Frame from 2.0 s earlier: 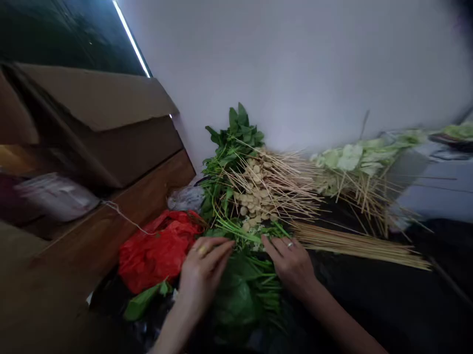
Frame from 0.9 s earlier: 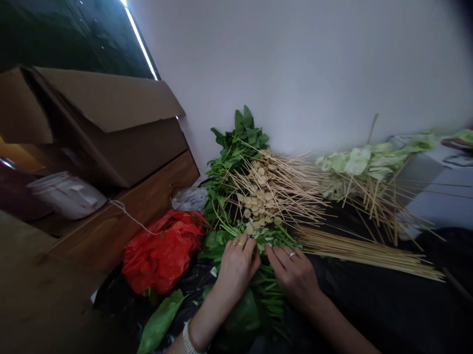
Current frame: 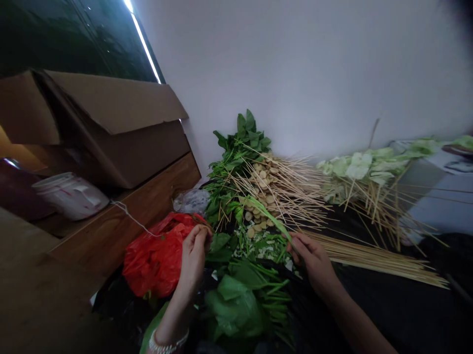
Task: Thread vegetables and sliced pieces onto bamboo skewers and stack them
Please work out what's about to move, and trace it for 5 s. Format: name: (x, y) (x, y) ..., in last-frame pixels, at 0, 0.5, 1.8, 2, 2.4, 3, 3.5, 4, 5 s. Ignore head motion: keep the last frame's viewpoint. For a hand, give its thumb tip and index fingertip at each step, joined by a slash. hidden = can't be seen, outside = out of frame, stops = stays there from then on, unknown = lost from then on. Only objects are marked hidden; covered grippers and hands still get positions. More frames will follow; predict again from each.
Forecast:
long water spinach stalk: (265, 211) (264, 216) (249, 225) (250, 223) (248, 242) (245, 246) (253, 210) (257, 218) (252, 230)
torn spinach leaf: hidden hidden hidden hidden hidden hidden (193, 241) (153, 269) (153, 269)
left hand: (208, 229)/(210, 239) (206, 224)/(216, 223) (156, 222)/(156, 223) unknown
right hand: (290, 238)/(284, 237) (297, 239)/(289, 245) (287, 242)/(280, 249) (288, 242)/(281, 248) (283, 255)/(277, 254) (279, 257)/(274, 256) (296, 238)/(289, 242) (294, 240)/(287, 245) (281, 245)/(273, 251)

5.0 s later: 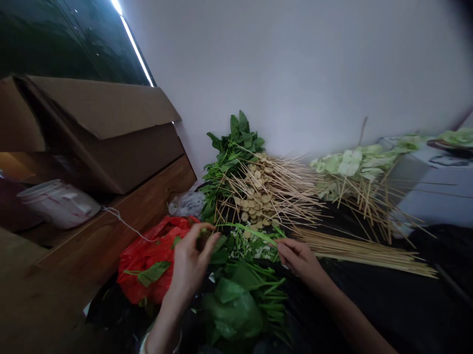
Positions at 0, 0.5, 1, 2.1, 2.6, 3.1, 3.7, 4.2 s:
long water spinach stalk: (248, 230) (253, 245) (180, 240) (140, 294) (156, 276) (187, 245) (154, 302) (107, 291)
left hand: (212, 233)/(213, 230) (235, 244)/(239, 245) (182, 213)/(186, 218) (141, 268)/(148, 266) (205, 251)/(203, 246) (198, 244)/(195, 245) (166, 283)/(165, 286) (122, 283)/(116, 289)
right hand: (276, 244)/(269, 251) (274, 247)/(274, 262) (288, 231)/(279, 242) (270, 261)/(261, 261) (269, 259)/(263, 261) (266, 263)/(261, 264) stops

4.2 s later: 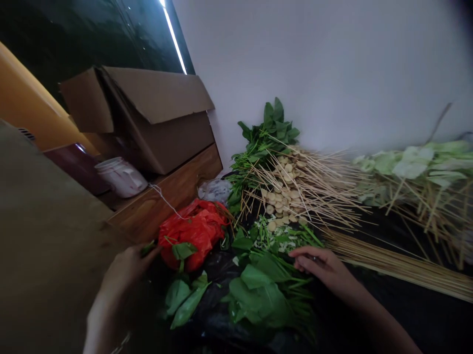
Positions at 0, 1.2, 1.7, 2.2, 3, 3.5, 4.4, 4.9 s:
long water spinach stalk: (152, 251) (168, 250) (204, 232) (233, 217) (249, 226) (249, 227) (252, 229) (260, 225)
bamboo skewer: hidden hidden hidden hidden hidden (397, 260) (379, 271) (373, 279)
left hand: (163, 247)/(158, 251) (181, 228)/(179, 226) unknown
right hand: (296, 258)/(289, 259) (301, 254)/(293, 253) (351, 230)/(339, 227) (355, 236)/(347, 235) (375, 249)/(363, 249) (376, 252)/(366, 251) (341, 255)/(336, 261) (324, 249)/(319, 251)

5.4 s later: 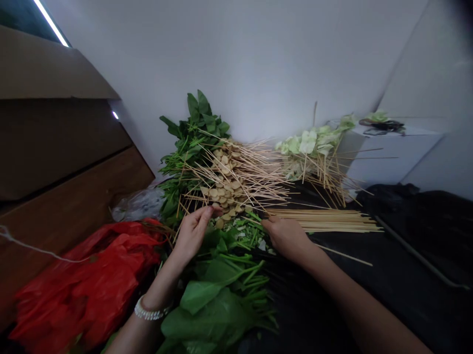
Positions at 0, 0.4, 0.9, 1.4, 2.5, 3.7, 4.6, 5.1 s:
long water spinach stalk: (208, 236) hidden hidden hidden hidden (228, 222) (231, 229) (230, 229)
bamboo skewer: (307, 242) (306, 243) (300, 243) (299, 244) (336, 233) stops
left hand: (214, 210)/(224, 212) (242, 254)/(243, 254) (237, 243)/(237, 246) (242, 247)/(243, 244) (230, 230)/(233, 230) (225, 225)/(229, 221) (229, 228)/(231, 222) (227, 228)/(227, 222)
right hand: (273, 230)/(267, 232) (269, 232)/(262, 231) (265, 230)/(255, 224) (262, 228)/(251, 219) (296, 224)/(293, 229) (262, 233)/(246, 224) (257, 236)/(243, 227) (258, 237)/(243, 228)

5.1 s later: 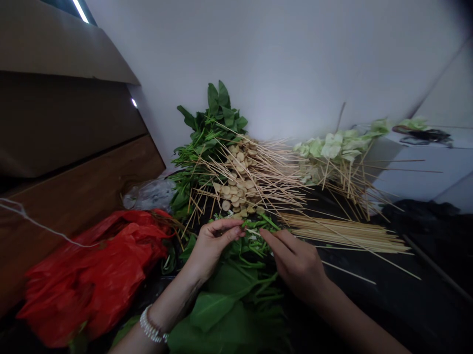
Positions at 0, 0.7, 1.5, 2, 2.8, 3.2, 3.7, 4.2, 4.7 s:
long water spinach stalk: (245, 231) (246, 231) (251, 240) (256, 241) (269, 231) (270, 230) (258, 243) (254, 244) (258, 230)
bamboo skewer: (312, 257) (311, 257) (296, 258) (293, 248) (304, 238) (301, 237) (288, 249) (288, 252) (287, 249)
leafy water spinach sprig: hidden hidden hidden hidden (219, 235) (233, 233) (231, 226) (233, 231) (239, 234)
left hand: (243, 230)/(242, 224) (243, 231)/(242, 225) (248, 236)/(246, 232) (238, 227)/(235, 223) (255, 273)/(256, 263) (235, 226)/(237, 221) (229, 221)/(227, 215) (233, 224)/(230, 218) (245, 233)/(238, 226)
right hand: (276, 244)/(260, 232) (277, 244)/(260, 232) (273, 249)/(256, 239) (276, 242)/(262, 235) (284, 229)/(277, 225) (287, 229)/(279, 226) (272, 244)/(261, 238) (273, 246)/(259, 239) (278, 235)/(267, 230)

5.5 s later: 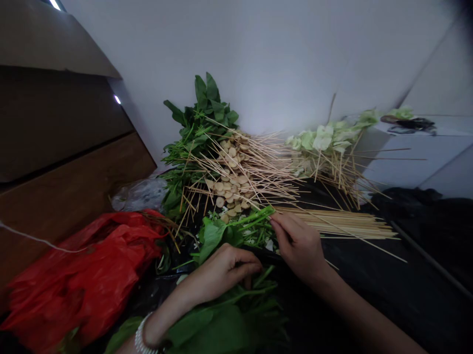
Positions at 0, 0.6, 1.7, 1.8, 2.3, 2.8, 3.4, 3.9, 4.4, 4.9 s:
long water spinach stalk: (248, 220) (246, 221) (247, 230) (247, 230) (246, 232) (246, 232) (246, 232) (249, 235) (262, 217) (277, 197)
bamboo skewer: (288, 232) (288, 233) (280, 239) (282, 240) (282, 242) (280, 242) (282, 244) (277, 247) (287, 226) (299, 202)
leafy water spinach sprig: (220, 232) (220, 232) (238, 230) (238, 230) (237, 230) (237, 232) (237, 232) (242, 234) (247, 218) (251, 201)
large-leafed water spinach sprig: hidden (235, 300) (223, 262) (223, 263) (223, 263) (223, 263) (223, 265) (225, 271) (228, 274) (229, 283)
left hand: (261, 266)/(264, 279) (262, 276)/(262, 274) (224, 219)/(226, 212) (224, 219)/(226, 212) (223, 218)/(225, 213) (224, 219)/(224, 214) (225, 221)/(225, 216) (238, 230)/(239, 231) (242, 237)/(245, 235) (244, 243)/(255, 233)
right hand: (276, 223)/(265, 218) (274, 224)/(264, 220) (267, 235)/(258, 231) (266, 236)/(256, 232) (266, 237)/(255, 231) (266, 238)/(254, 234) (266, 238)/(253, 234) (263, 242)/(249, 238) unknown

